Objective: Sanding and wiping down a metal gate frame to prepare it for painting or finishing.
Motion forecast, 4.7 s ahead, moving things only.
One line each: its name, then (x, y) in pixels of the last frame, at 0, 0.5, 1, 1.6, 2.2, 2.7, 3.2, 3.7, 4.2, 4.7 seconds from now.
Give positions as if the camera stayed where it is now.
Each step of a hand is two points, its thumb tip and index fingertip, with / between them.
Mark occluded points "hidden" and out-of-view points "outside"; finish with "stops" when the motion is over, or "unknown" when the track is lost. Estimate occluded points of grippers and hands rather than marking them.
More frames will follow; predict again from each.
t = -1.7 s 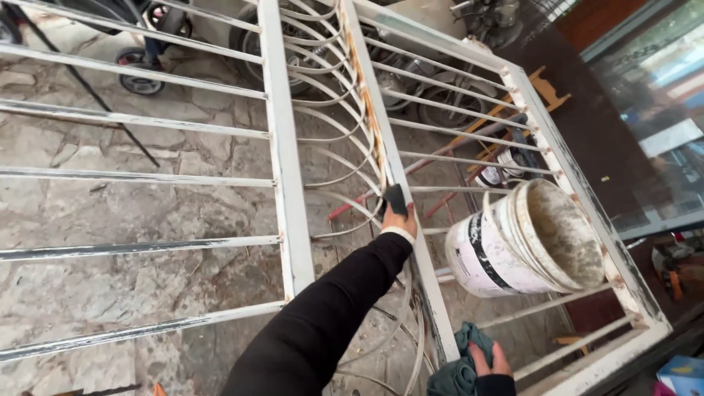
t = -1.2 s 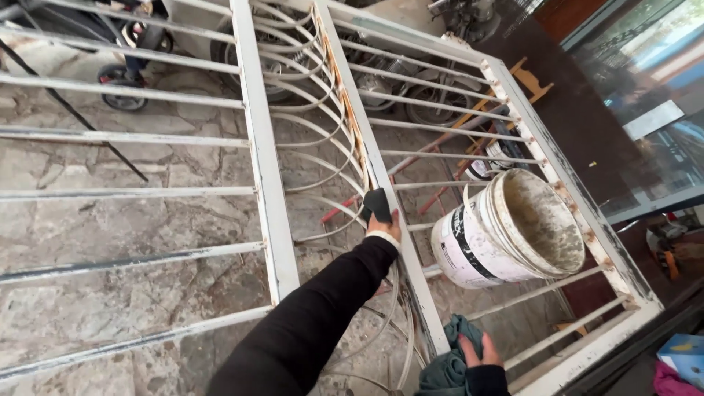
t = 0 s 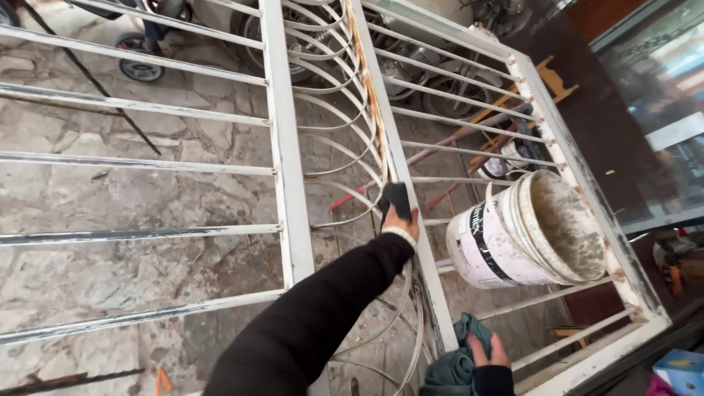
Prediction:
black sandpaper piece: (395, 199) (398, 215) (389, 165) (394, 208) (395, 211) (385, 228) (367, 200) (359, 216) (359, 215) (359, 221)
teal cloth rag: (458, 360) (458, 358) (457, 366) (460, 363) (453, 366) (447, 370) (446, 374) (445, 368) stops
left hand: (415, 207)/(402, 193) (414, 227)/(409, 205) (403, 175)/(395, 160) (412, 211)/(397, 193) (414, 220)/(404, 200) (397, 237)/(391, 228) (383, 220)/(371, 215) (374, 227)/(363, 227) (372, 225)/(365, 214) (368, 230)/(367, 217)

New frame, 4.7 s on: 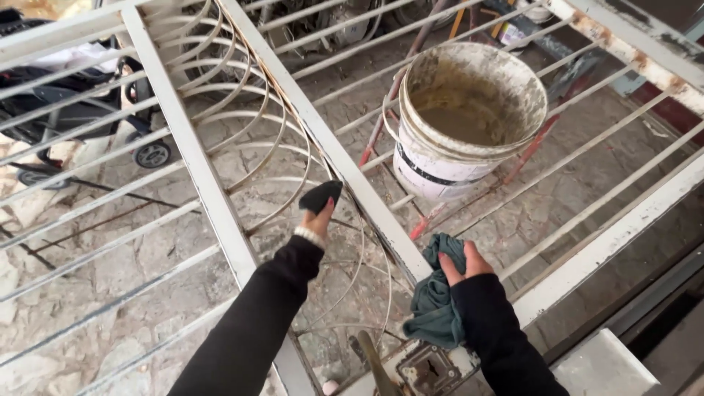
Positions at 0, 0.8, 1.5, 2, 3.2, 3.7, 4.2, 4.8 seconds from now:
black sandpaper piece: (320, 196) (305, 226) (296, 229) (299, 236) (304, 241) (304, 236) (312, 237) (320, 242)
left hand: (330, 200)/(328, 188) (322, 231)/(314, 222) (317, 234)/(310, 233) (315, 237)/(295, 252) (326, 239)/(303, 251) (325, 222)/(318, 233) (336, 208)/(330, 216) (346, 205)/(340, 221)
right hand: (440, 256)/(467, 241) (438, 251)/(463, 240) (439, 251)/(463, 241) (438, 252)/(460, 241) (441, 256)/(459, 247) (440, 255)/(458, 246) stops

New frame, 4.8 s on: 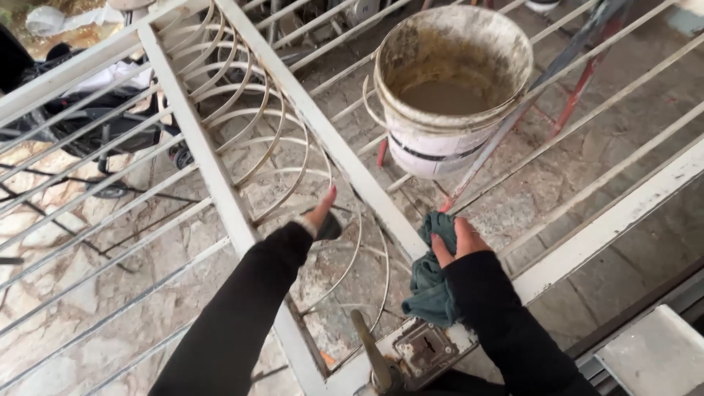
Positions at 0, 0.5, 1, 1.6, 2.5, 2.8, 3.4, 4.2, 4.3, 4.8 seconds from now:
black sandpaper piece: (328, 225) (316, 219) (319, 213) (322, 218) (297, 235) (302, 238) (310, 227) (307, 228) (306, 229) (333, 224)
teal cloth rag: (432, 272) (438, 270) (434, 270) (437, 274) (444, 271) (445, 270) (447, 270) (446, 268) (442, 269) (449, 266)
left hand: (348, 189)/(349, 205) (329, 188)/(328, 211) (342, 185)/(328, 216) (338, 209)/(333, 220) (320, 239)/(307, 253) (326, 242)/(306, 248) (324, 236)/(313, 244) (329, 231)/(319, 233) (328, 229)/(318, 236) (344, 207)/(336, 213)
right hand: (434, 236)/(456, 223) (437, 237)/(462, 218) (435, 236)/(456, 220) (437, 237)/(460, 220) (442, 231)/(466, 219) (443, 231)/(469, 217) (444, 230)/(471, 215) (445, 231)/(470, 217) (445, 232)/(471, 218) (448, 229)/(477, 212)

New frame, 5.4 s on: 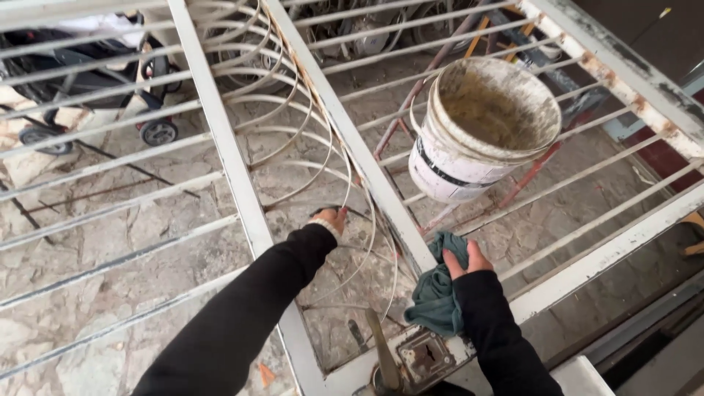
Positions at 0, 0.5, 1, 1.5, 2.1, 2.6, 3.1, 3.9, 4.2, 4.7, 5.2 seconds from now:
black sandpaper piece: (328, 213) (323, 213) (322, 218) (320, 212) (310, 190) (325, 216) (318, 194) (316, 217) (308, 215) (295, 222) (294, 223)
left hand: (345, 209)/(337, 221) (342, 204)/(331, 217) (338, 203)/(328, 216) (336, 198)/(320, 215) (331, 198)/(319, 205) (336, 200)/(323, 215) (338, 195)/(324, 207) (330, 211)/(312, 229) (328, 216)/(309, 233) (320, 228)/(298, 245) (313, 233)/(296, 248)

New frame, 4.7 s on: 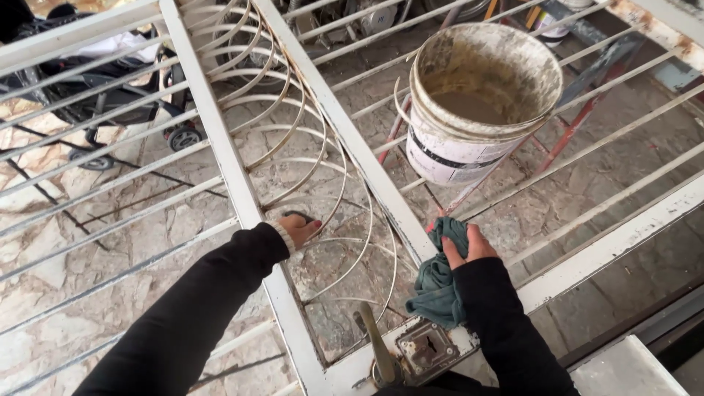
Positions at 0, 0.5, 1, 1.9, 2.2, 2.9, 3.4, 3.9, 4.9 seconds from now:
black sandpaper piece: (298, 218) (297, 219) (301, 211) (506, 100) (478, 119) (313, 126) (313, 157) (358, 156) (356, 144)
teal cloth rag: (439, 276) (439, 276) (440, 275) (431, 275) (433, 274) (450, 274) (475, 275) stops
left hand: (323, 222)/(304, 240) (316, 228)/(302, 243) (320, 218)/(308, 226) (536, 79)/(492, 96) (523, 83)/(489, 84) (300, 126)/(308, 132) (331, 160)/(341, 176) (386, 159)/(363, 145) (382, 150)/(359, 136)
right hand: (444, 236)/(469, 228) (445, 236)/(470, 228) (447, 236)/(472, 227) (438, 240)/(457, 225) (438, 240)/(456, 226) (454, 238)/(481, 223) (471, 237)/(502, 223) stops

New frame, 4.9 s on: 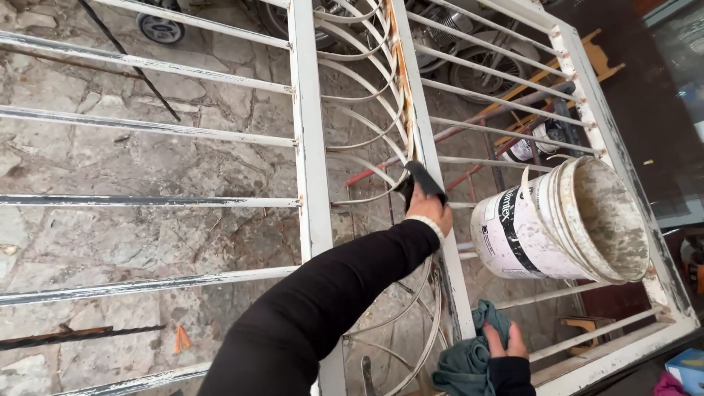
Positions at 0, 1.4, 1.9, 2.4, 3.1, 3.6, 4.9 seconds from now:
black sandpaper piece: (422, 181) (413, 187) (388, 219) (365, 226) (349, 230) (364, 189) (409, 163)
teal cloth rag: (471, 353) (464, 355) (460, 353) (456, 351) (460, 357) (464, 358) (472, 355)
left hand: (447, 203)/(428, 175) (417, 205)/(413, 198) (390, 231)/(376, 222) (358, 230)/(360, 228) (351, 242)/(342, 241) (353, 201)/(358, 196) (416, 178)/(404, 166)
right hand: (488, 323)/(509, 322) (481, 315)/(501, 312) (482, 320)/(497, 316) (483, 319)/(493, 314) (488, 324)/(495, 319) stops

